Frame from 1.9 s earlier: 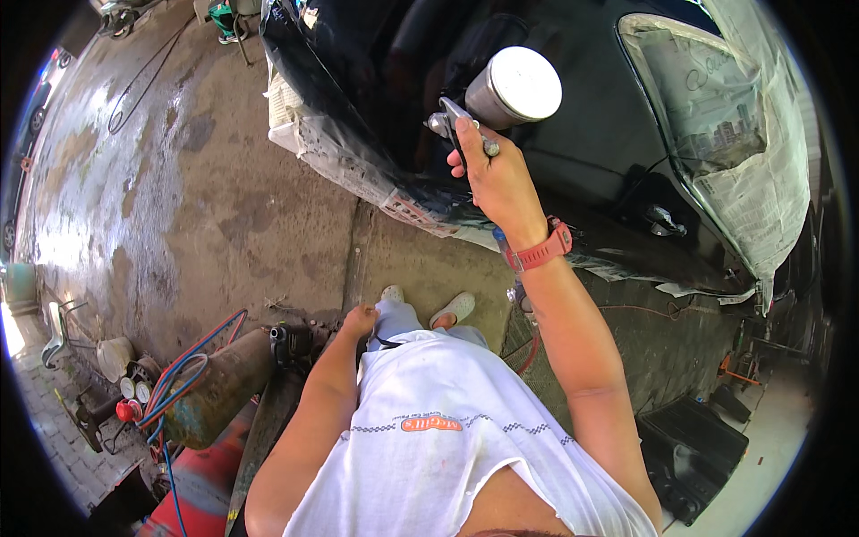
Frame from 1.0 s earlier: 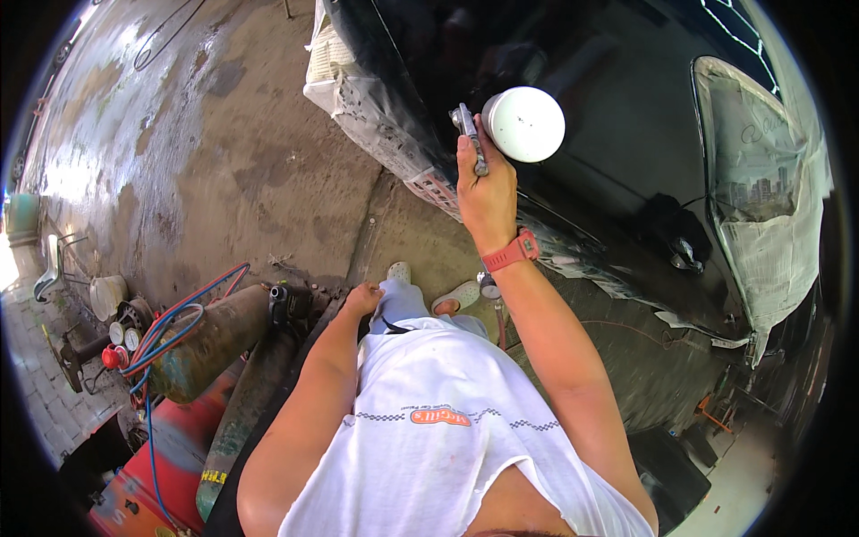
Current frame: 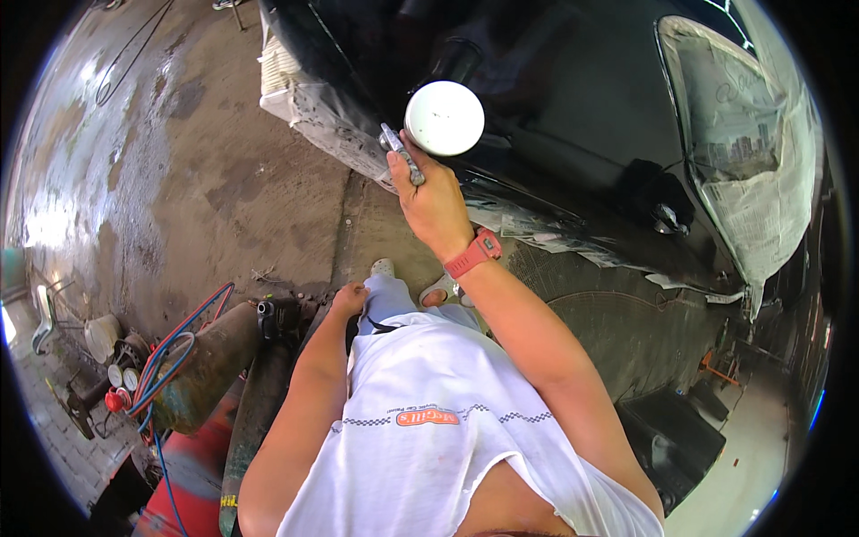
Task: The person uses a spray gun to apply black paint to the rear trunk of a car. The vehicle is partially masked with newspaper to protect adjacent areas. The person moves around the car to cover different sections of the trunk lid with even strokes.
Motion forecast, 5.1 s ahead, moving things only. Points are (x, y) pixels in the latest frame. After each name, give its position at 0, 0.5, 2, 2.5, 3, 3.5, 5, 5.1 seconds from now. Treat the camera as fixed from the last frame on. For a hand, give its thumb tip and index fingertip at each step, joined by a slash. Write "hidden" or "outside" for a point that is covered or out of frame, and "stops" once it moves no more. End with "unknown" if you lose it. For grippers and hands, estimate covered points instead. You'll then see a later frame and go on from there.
silver paint spray gun with cup: (423, 137) (590, 186) (562, 150) (583, 186) (626, 185) (610, 164) (585, 184) (586, 201)
left hand: (369, 289)/(362, 287) (365, 288)/(358, 285) (371, 288)/(362, 284) (367, 287)/(359, 284) (358, 286)/(352, 283) stops
right hand: (395, 157)/(405, 140) (583, 192)/(550, 196) (546, 155)/(522, 162) (582, 188)/(550, 190) (627, 183)/(591, 183) (609, 165)/(571, 168) (580, 192)/(551, 200) (580, 210)/(554, 220)

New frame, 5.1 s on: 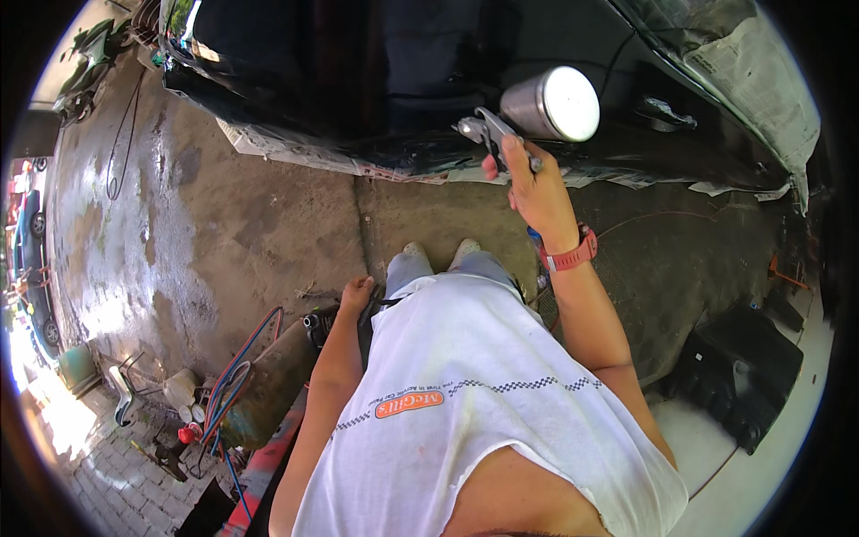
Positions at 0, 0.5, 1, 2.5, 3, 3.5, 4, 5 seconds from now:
silver paint spray gun with cup: (517, 124) (560, 157) (520, 155) (502, 143) (494, 81) (420, 63) (407, 46) (369, 120)
left hand: (371, 279)/(367, 278) (391, 292)/(383, 290) (386, 312)/(377, 310) (512, 231)/(516, 225) (379, 246)/(374, 243) (355, 272)/(356, 275) (359, 256)/(359, 258) (352, 238)/(354, 241)
right hand: (507, 137)/(492, 159) (551, 178)/(533, 154) (510, 180)/(489, 158) (506, 163)/(483, 146) (492, 90)/(462, 113) (417, 65)/(402, 98) (396, 42)/(396, 80) (354, 146)/(353, 167)

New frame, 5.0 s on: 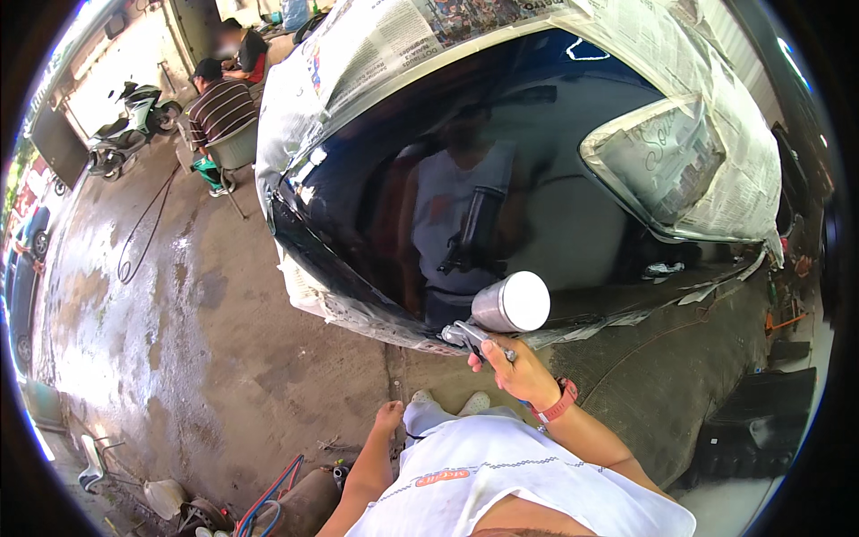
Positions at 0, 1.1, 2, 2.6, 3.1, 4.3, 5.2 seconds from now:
silver paint spray gun with cup: (491, 322) (474, 333) (315, 295) (298, 298) (268, 256) (264, 278) (294, 238)
left hand: (400, 402)/(399, 404) (368, 391)/(368, 390) (320, 366)/(333, 352) (270, 366)/(271, 361) (261, 357)/(263, 358) (262, 353)/(266, 343) (277, 338)/(278, 338)
right hand: (485, 343)/(472, 356) (464, 358)/(454, 339) (274, 301)/(279, 275) (240, 282)/(261, 277) (209, 234)/(259, 226) (235, 269)/(237, 293) (246, 231)/(263, 247)

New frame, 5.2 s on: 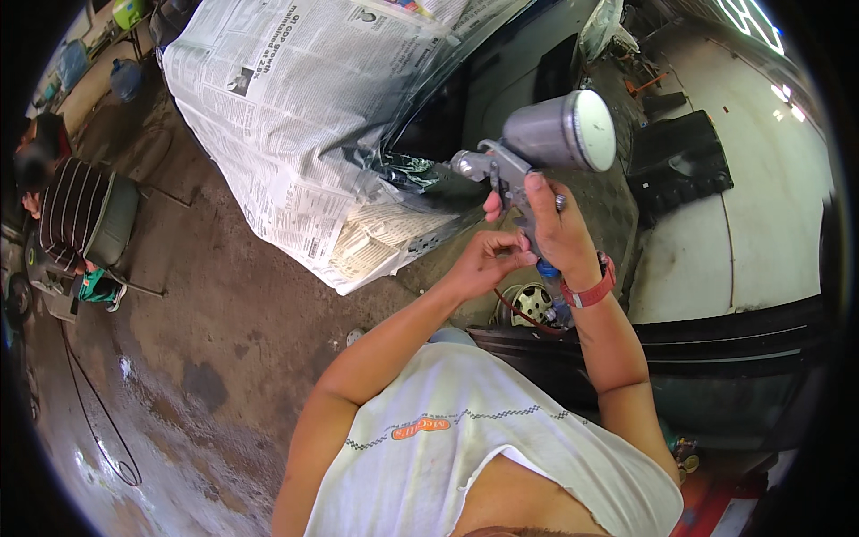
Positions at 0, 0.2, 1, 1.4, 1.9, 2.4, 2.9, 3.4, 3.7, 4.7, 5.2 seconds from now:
silver paint spray gun with cup: (523, 161) (517, 155) (631, 34) (607, 23) (577, 35) (653, 2) (660, 58) (625, 138) (607, 190) (583, 210) (583, 212)
left hand: (533, 259)/(526, 262) (530, 257)/(533, 247) (347, 355)/(345, 359) (346, 361)/(347, 366) (345, 353)/(345, 359) (341, 361)/(341, 369) (337, 359)/(336, 367) (344, 349)/(341, 358) (365, 349)/(361, 358) (564, 266)/(561, 267) (564, 267)/(560, 267)
right hand: (531, 172)/(496, 190) (526, 166)/(495, 190) (636, 24)/(608, 38) (612, 16)/(586, 32) (588, 25)/(555, 46) outside/(629, 6) (667, 50)/(640, 50) (635, 150)/(602, 135) (610, 202)/(586, 192) (607, 216)/(580, 213) (609, 215)/(580, 214)

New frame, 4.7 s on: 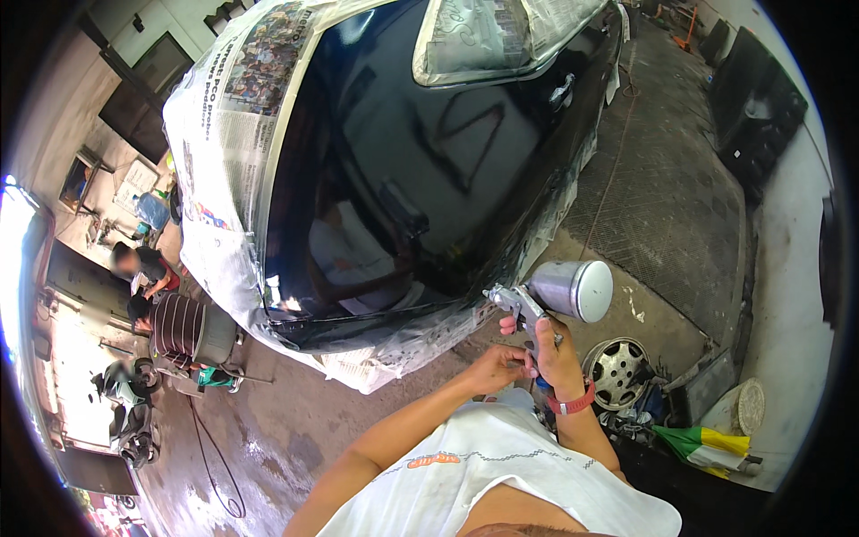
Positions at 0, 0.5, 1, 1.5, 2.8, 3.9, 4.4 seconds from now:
silver paint spray gun with cup: (540, 301) (545, 300) (581, 297) (568, 318) (449, 353) (573, 166) (549, 161)
left hand: (532, 373)/(528, 375) (537, 373)/(532, 373) (463, 406)/(465, 412) (463, 403)/(463, 396) (472, 426)/(467, 423) (424, 454)/(431, 461) (475, 399)/(474, 401)
right hand: (544, 315)/(513, 316) (551, 312)/(519, 315) (584, 308)/(563, 293) (572, 322)/(547, 324) (433, 370)/(429, 377) (575, 154)/(553, 172) (555, 157)/(538, 182)

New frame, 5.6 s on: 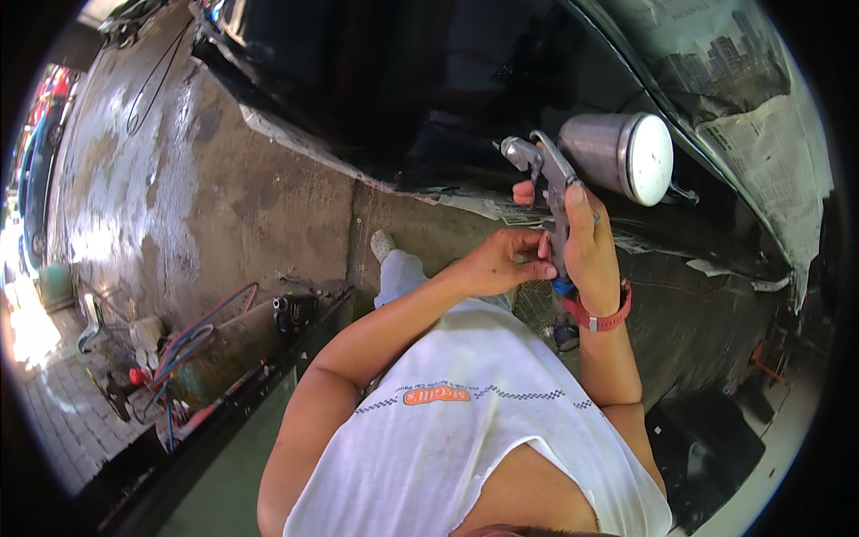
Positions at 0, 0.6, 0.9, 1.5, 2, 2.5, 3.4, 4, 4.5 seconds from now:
silver paint spray gun with cup: (570, 165) (523, 61) (486, 42) (470, 39) (522, 144) (516, 178) (395, 170) (399, 176) (579, 226)
left hand: (554, 273)/(540, 267) (547, 186)/(561, 181) (527, 168)/(546, 162) (511, 171)/(530, 165) (436, 255)/(446, 243) (362, 289)/(359, 293) (359, 288)/(357, 291) (357, 284)/(356, 287) (352, 276)/(351, 280)
right hand: (576, 181)/(536, 177) (503, 64)/(497, 101) (462, 43)/(472, 84) (437, 43)/(454, 84) (516, 154)/(496, 172) (500, 192)/(493, 206) (374, 192)/(384, 174) (382, 198)/(390, 179) (572, 229)/(538, 228)

